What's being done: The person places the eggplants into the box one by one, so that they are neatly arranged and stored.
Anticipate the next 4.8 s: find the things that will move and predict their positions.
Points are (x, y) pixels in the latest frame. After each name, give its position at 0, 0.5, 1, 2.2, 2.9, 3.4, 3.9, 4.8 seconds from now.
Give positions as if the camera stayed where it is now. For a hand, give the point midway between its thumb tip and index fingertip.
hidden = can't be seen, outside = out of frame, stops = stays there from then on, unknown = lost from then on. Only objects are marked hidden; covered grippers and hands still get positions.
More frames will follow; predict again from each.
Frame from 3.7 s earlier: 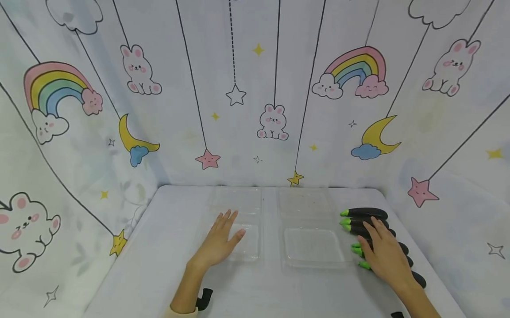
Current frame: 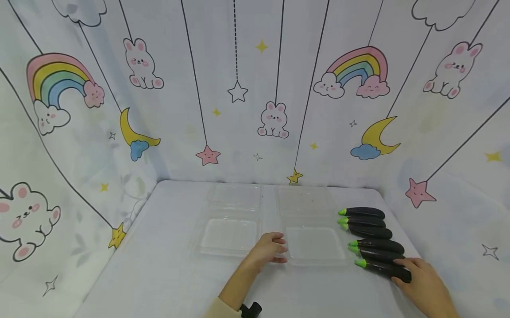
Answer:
dark eggplant with green stem: (388, 269) (388, 271) (388, 270) (401, 261) (400, 247) (390, 237) (378, 231) (359, 223)
right hand: (397, 274) (397, 276) (398, 277) (416, 272) (414, 254) (403, 242) (389, 236) (369, 225)

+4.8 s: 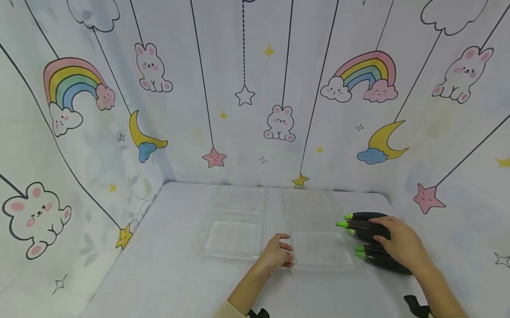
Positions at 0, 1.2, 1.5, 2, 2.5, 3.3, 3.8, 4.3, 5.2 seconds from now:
dark eggplant with green stem: (366, 228) (347, 225) (344, 224) (337, 223) (330, 223) (322, 227) stops
right hand: (376, 230) (356, 227) (353, 225) (347, 224) (339, 224) (331, 229) stops

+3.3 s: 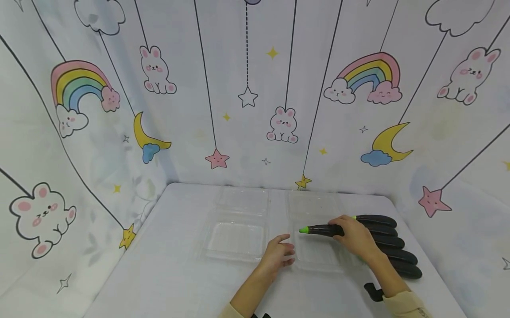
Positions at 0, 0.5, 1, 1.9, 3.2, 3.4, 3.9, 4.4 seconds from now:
right hand: (334, 232) (332, 235) (333, 235) (333, 234) (363, 232) (371, 233) (386, 240) (397, 245)

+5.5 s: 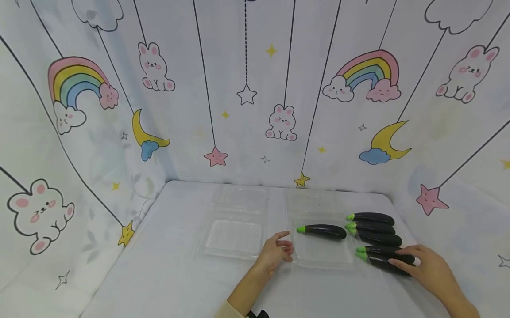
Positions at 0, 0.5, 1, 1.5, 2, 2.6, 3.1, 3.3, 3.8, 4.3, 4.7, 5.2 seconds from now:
dark eggplant with green stem: (387, 262) (389, 263) (391, 264) (396, 260) (397, 253) (394, 247) (387, 242) (383, 241) (376, 240) (367, 238) (359, 237) (351, 237)
right hand: (396, 261) (397, 271) (400, 270) (404, 267) (405, 259) (403, 253) (396, 249) (392, 249) (384, 246) (373, 242) (365, 240) (358, 241)

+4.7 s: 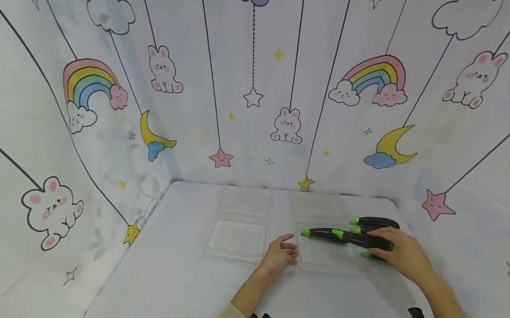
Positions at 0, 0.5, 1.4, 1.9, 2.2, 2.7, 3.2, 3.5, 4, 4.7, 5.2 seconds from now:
dark eggplant with green stem: (364, 240) (356, 241) (339, 240) (334, 242) (331, 242) stops
right hand: (370, 244) (363, 245) (347, 244) (342, 245) (338, 246) (337, 246) (336, 247) (337, 248) (337, 247) (339, 244) (346, 243)

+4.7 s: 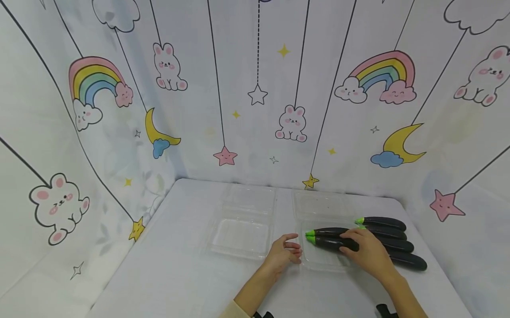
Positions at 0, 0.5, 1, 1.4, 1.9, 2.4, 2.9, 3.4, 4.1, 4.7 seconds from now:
right hand: (344, 244) (351, 243) (361, 242) (375, 240) (386, 246) (392, 251) (397, 257) (403, 261) stops

